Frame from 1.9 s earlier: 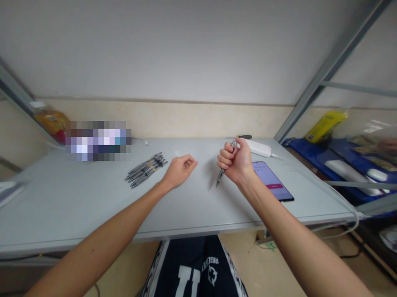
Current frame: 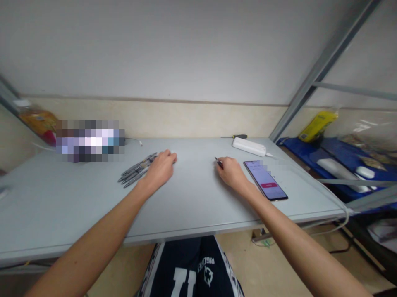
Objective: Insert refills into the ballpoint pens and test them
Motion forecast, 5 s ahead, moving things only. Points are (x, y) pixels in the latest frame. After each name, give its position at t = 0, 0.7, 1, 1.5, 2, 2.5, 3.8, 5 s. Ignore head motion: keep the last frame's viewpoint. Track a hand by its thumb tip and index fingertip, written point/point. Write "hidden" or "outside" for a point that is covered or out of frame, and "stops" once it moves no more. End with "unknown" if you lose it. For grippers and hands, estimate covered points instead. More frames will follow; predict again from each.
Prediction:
grey ballpoint pen: (220, 164) (227, 165) (227, 164) (231, 164) (231, 165) (231, 166) (231, 166) hidden
grey ballpoint pen: hidden (175, 165) (175, 165) (174, 165) (186, 167) (196, 169) (196, 179) (199, 170)
left hand: (170, 164)/(175, 162) (175, 167)/(181, 166) (173, 166)/(180, 166) (172, 166)/(179, 164) (184, 167)/(189, 168) (197, 171)/(197, 169) (188, 177)/(190, 180) (195, 168)/(197, 170)
right hand: (219, 165)/(217, 166) (227, 165)/(229, 165) (227, 165)/(229, 164) (231, 165)/(231, 164) (211, 169)/(210, 165) (201, 169)/(207, 177) (201, 177)/(202, 180) (204, 172)/(207, 177)

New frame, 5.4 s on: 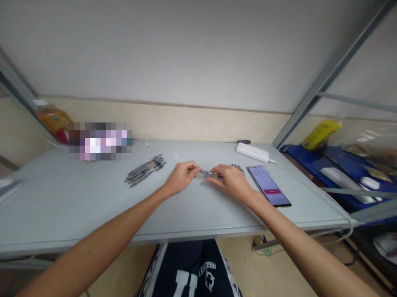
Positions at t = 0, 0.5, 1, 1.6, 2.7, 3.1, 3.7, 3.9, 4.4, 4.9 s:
grey ballpoint pen: (207, 173) (206, 169) (207, 168) (202, 165) (197, 160) (200, 162) (203, 166) stops
left hand: (200, 169)/(200, 173) (199, 166)/(198, 168) (198, 164)/(197, 167) (194, 159)/(191, 167) (190, 154)/(187, 162) (191, 156)/(188, 163) (195, 161)/(192, 165) stops
right hand: (209, 177)/(212, 176) (215, 169)/(217, 174) (218, 166)/(219, 177) (218, 168)/(217, 166) (227, 165)/(226, 161) (221, 167)/(220, 162) (217, 170)/(215, 169) (218, 167)/(219, 183) (219, 169)/(218, 175) (221, 171)/(220, 167)

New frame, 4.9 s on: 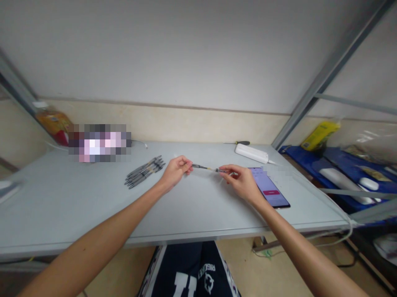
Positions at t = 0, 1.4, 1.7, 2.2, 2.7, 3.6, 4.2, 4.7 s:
grey ballpoint pen: (202, 167) (205, 175) (208, 175) (209, 178) (208, 178) (220, 169) (228, 167) (228, 167)
left hand: (194, 163)/(190, 166) (198, 168)/(192, 170) (200, 171)/(193, 172) (202, 177)/(201, 183) (199, 173)/(202, 179) (208, 182)/(209, 181) (196, 172)/(197, 172) (192, 172)/(194, 172)
right hand: (220, 173)/(219, 169) (217, 178)/(215, 180) (221, 177)/(224, 181) (217, 177)/(216, 180) (215, 178)/(211, 185) (233, 151)/(227, 158) (233, 144)/(235, 153) (232, 144)/(235, 153)

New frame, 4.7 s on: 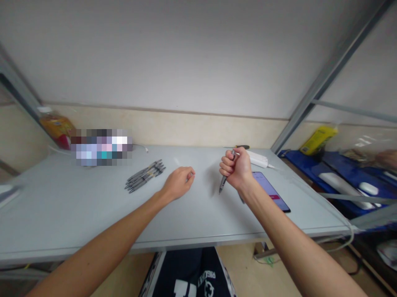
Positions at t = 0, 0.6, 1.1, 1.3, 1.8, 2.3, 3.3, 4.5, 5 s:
grey ballpoint pen: (228, 172) (227, 172) (227, 175) (227, 172) (219, 180) (221, 172) (229, 172) (234, 186) (234, 186)
left hand: (192, 176)/(195, 176) (191, 176)/(194, 177) (191, 176)/(194, 177) (192, 176)/(195, 177) (177, 173)/(181, 168) (164, 171)/(169, 166) (170, 169)/(174, 167) (197, 179)/(197, 181) (198, 183)/(200, 183)
right hand: (232, 148)/(235, 158) (231, 149)/(234, 159) (229, 151)/(233, 159) (231, 148)/(232, 159) (213, 168)/(209, 165) (221, 172)/(224, 173) (228, 174)/(233, 168) (203, 181)/(204, 177) (206, 183)/(210, 185)

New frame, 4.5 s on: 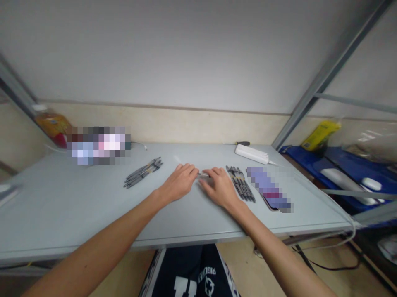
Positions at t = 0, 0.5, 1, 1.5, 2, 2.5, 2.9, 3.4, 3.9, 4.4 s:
left hand: (197, 177)/(196, 178) (198, 181)/(199, 181) (192, 181)/(193, 184) (201, 176)/(199, 183) (199, 172)/(200, 173) (195, 167)/(195, 167) (194, 167)/(193, 169) (194, 167)/(192, 169) (193, 166)/(191, 169) (190, 161)/(184, 172)
right hand: (203, 179)/(203, 174) (205, 180)/(210, 182) (202, 173)/(204, 179) (209, 174)/(212, 179) (207, 177)/(210, 178) (209, 177)/(210, 175) (212, 175)/(211, 170) (214, 174)/(212, 173) stops

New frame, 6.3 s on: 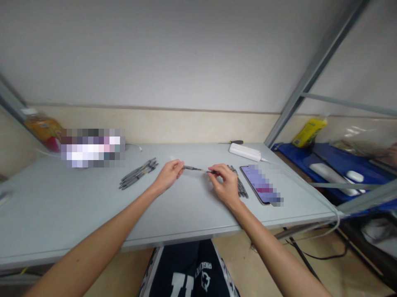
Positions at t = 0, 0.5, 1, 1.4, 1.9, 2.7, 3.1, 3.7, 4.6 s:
left hand: (185, 162)/(181, 172) (190, 166)/(186, 167) (186, 164)/(183, 165) (185, 163)/(182, 165) (184, 163)/(182, 165) (187, 166)/(183, 167) (187, 166)/(184, 167) (191, 169)/(187, 172) (193, 171)/(190, 172)
right hand: (211, 172)/(208, 171) (209, 172)/(207, 167) (210, 171)/(209, 178) (210, 171)/(209, 166) (209, 171)/(209, 167) (207, 173)/(206, 174) (207, 174)/(206, 182) (207, 174)/(205, 177) (211, 168)/(210, 173)

